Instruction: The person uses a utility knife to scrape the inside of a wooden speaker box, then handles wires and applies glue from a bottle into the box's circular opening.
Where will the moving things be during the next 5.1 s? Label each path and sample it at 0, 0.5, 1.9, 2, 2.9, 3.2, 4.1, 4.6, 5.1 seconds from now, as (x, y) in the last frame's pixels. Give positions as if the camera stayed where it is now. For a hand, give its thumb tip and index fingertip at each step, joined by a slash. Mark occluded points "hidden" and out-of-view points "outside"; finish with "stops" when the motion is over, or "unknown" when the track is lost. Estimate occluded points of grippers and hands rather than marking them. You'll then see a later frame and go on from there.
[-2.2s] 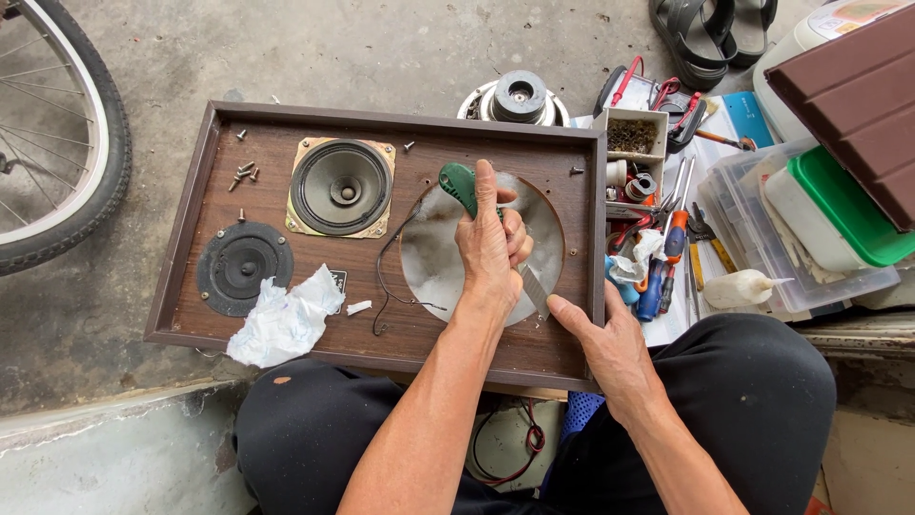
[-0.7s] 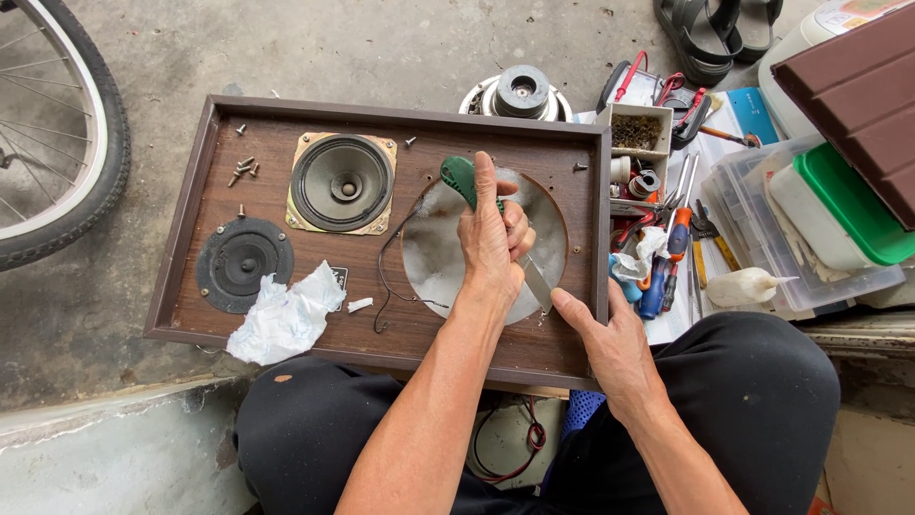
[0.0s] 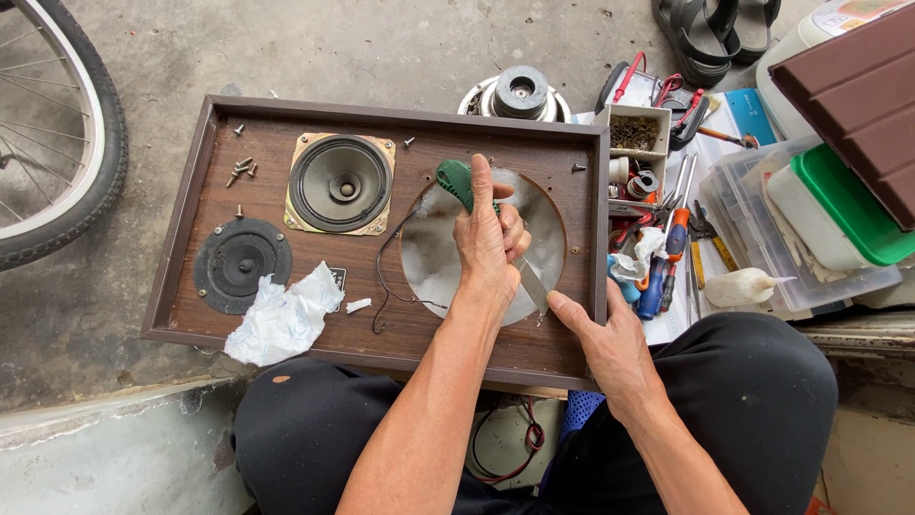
green utility knife: (488, 227) (485, 223) (492, 226) (492, 229) (535, 245) (616, 304) (859, 428) (859, 397) (860, 358)
left hand: (473, 160)/(510, 191) (464, 155)/(501, 186) (483, 156)/(519, 191) (485, 159)/(520, 194) (515, 164)/(567, 198) (600, 223)/(652, 255) (514, 336)/(517, 292) (505, 242)/(522, 275) (543, 355)/(544, 301)
right hand: (542, 290)/(572, 264) (546, 287)/(575, 261) (545, 291)/(576, 263) (541, 293)/(574, 262) (637, 342)/(595, 324) (595, 450)/(590, 471) (880, 390)/(840, 375) unknown

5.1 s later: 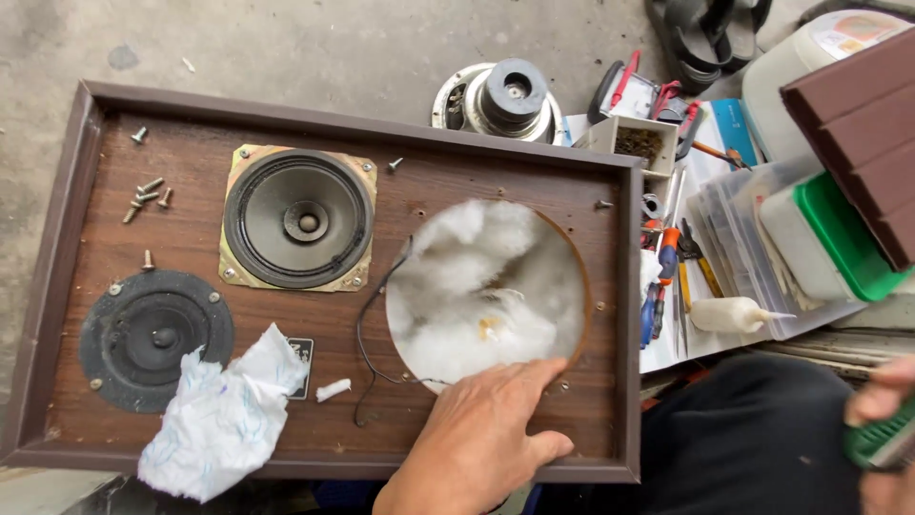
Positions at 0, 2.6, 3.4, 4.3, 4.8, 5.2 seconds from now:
green utility knife: (886, 436) hidden outside outside outside (892, 455)
left hand: (567, 446)/(559, 371) (623, 465)/(565, 392) (594, 259)/(600, 227) (590, 228)/(592, 227) (568, 197)/(573, 189) (610, 259)/(583, 219)
right hand: outside/(910, 336) (679, 280)/(667, 274) (814, 326)/(771, 335) (810, 320)/(772, 333) outside/(855, 345) (802, 423)/(784, 398)

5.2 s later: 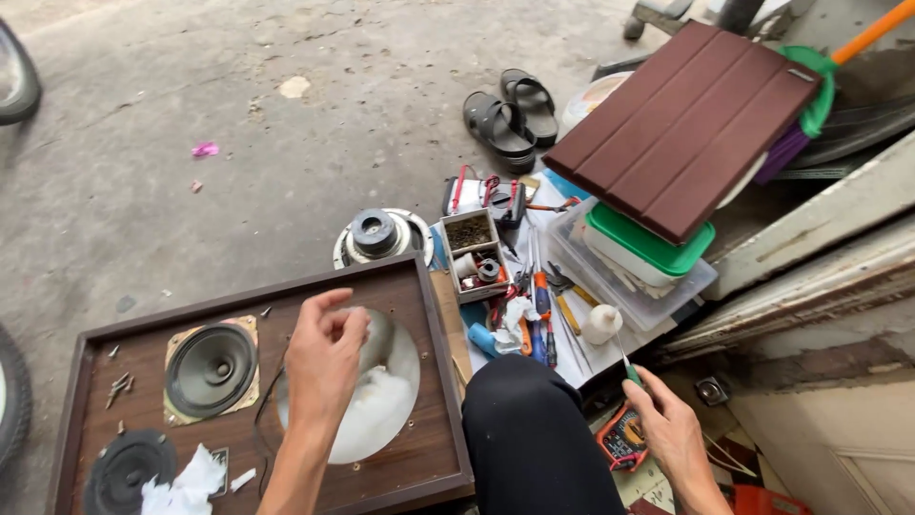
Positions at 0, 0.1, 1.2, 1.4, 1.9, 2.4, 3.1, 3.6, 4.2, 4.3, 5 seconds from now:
green utility knife: (633, 378) (610, 366) (530, 338) stops
white glue bottle: (602, 323) (602, 323) (568, 295) (589, 313) (578, 334) stops
small metal screw: hidden (316, 339) hidden hidden (379, 454) (362, 485) (283, 500) (313, 492) (316, 495) hidden hidden
left hand: (361, 316)/(351, 297) (339, 337)/(338, 326) (333, 487)/(331, 487) (365, 464)/(368, 449) (359, 452)/(367, 437) (337, 490)/(352, 473) (271, 514)/(296, 495) outside/(315, 501) (303, 514)/(319, 498) outside/(338, 498) (413, 513)/(409, 507)
right hand: (628, 382)/(632, 368) (606, 374)/(609, 358) (556, 314)/(583, 300) (567, 326)/(598, 322) (604, 356)/(624, 344) (389, 481)/(386, 484) (350, 479)/(349, 476) (337, 499)/outside (362, 350)/(372, 392) (368, 244)/(390, 291) (427, 476)/(400, 484)

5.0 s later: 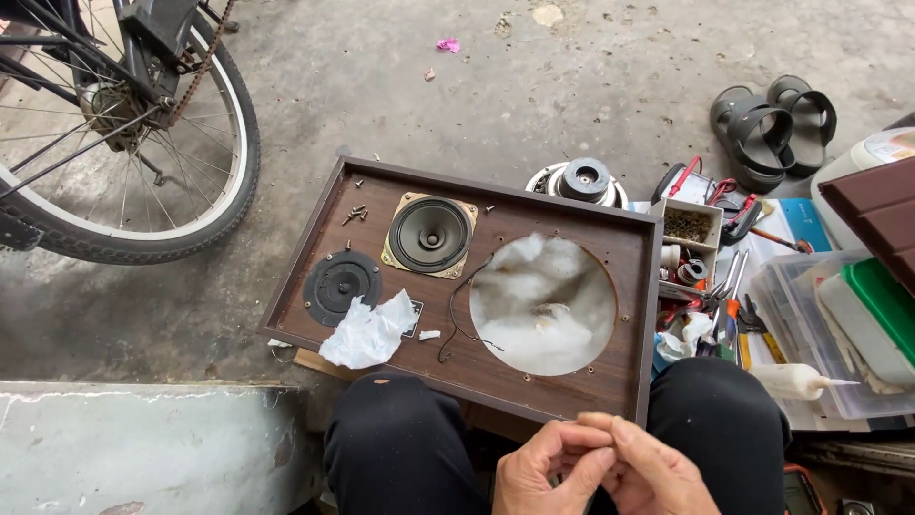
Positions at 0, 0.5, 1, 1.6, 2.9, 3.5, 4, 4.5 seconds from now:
thin black wire: (450, 300) (450, 300) (450, 300) (470, 294) (477, 311) (454, 258) (443, 282) (431, 285)
small metal screw: hidden hidden hidden hidden hidden (480, 338) (428, 315) (428, 315)
left hand: (612, 449)/(608, 441) (569, 451)/(567, 433) (464, 393)/(504, 420) (458, 319)/(449, 322) (474, 333)/(468, 335) (408, 268)/(419, 266) (396, 294)/(398, 274) (306, 375)/(301, 338)
right hand: (618, 426)/(576, 417) (579, 441)/(564, 435) (765, 325)/(762, 325) (505, 417)/(501, 400) (514, 266)/(520, 275) (461, 325)/(453, 320) (449, 336)/(435, 306) (430, 347)/(439, 346)

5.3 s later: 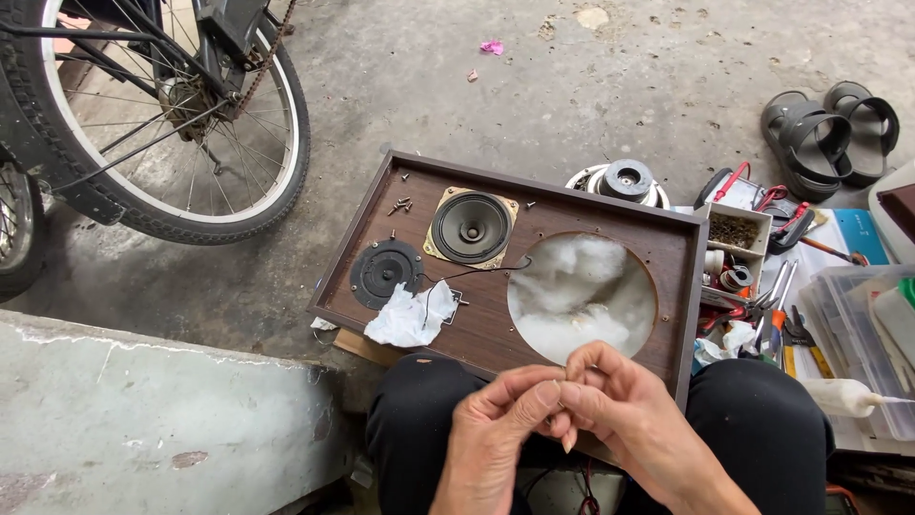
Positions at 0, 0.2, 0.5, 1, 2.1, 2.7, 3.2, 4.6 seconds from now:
small white paper roll: (548, 401) (576, 425) (583, 415) (595, 397) (591, 399) (597, 394) (600, 385) hidden
left hand: (559, 391)/(572, 383) (566, 408)/(574, 403) (571, 406)/(582, 402) (597, 409)/(598, 388) (597, 410)/(596, 388) (593, 402)/(594, 393) (583, 415)/(600, 383) (600, 402)/(605, 412)
right hand: (562, 392)/(571, 389) (583, 447)/(581, 416) (588, 430)/(583, 418) (612, 402)/(605, 412) (611, 415)/(603, 409) (606, 412)/(603, 401) (603, 407)/(603, 386) (632, 389)/(635, 394)

